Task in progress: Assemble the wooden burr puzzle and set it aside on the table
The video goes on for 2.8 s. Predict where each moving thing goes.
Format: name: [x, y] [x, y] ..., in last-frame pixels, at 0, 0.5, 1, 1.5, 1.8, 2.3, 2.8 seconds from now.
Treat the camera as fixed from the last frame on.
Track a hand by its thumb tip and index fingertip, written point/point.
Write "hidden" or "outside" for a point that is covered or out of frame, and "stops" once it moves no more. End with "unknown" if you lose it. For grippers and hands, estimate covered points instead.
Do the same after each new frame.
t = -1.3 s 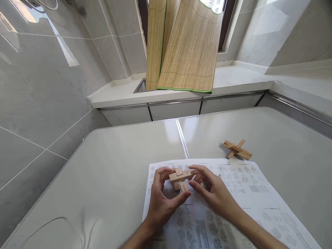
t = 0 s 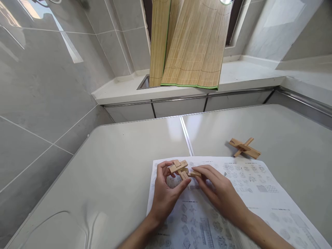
partly assembled wooden burr puzzle: [179, 169] [184, 172] [188, 178] [189, 180] [187, 177] [189, 181] [192, 184]
notched wooden puzzle piece: [195, 174] [196, 175] [196, 180] [197, 182] [194, 175] [193, 177] [196, 184]
left hand: [188, 178]/[173, 166] [193, 185]/[179, 167] [199, 193]/[186, 169] [203, 198]/[190, 171] [200, 194]/[184, 168] [200, 198]/[185, 169] [203, 203]/[191, 173]
right hand: [199, 178]/[192, 171] [201, 179]/[193, 172] [203, 183]/[191, 175] [202, 184]/[193, 178] [199, 178]/[193, 168] [200, 178]/[200, 189] [200, 177]/[207, 192]

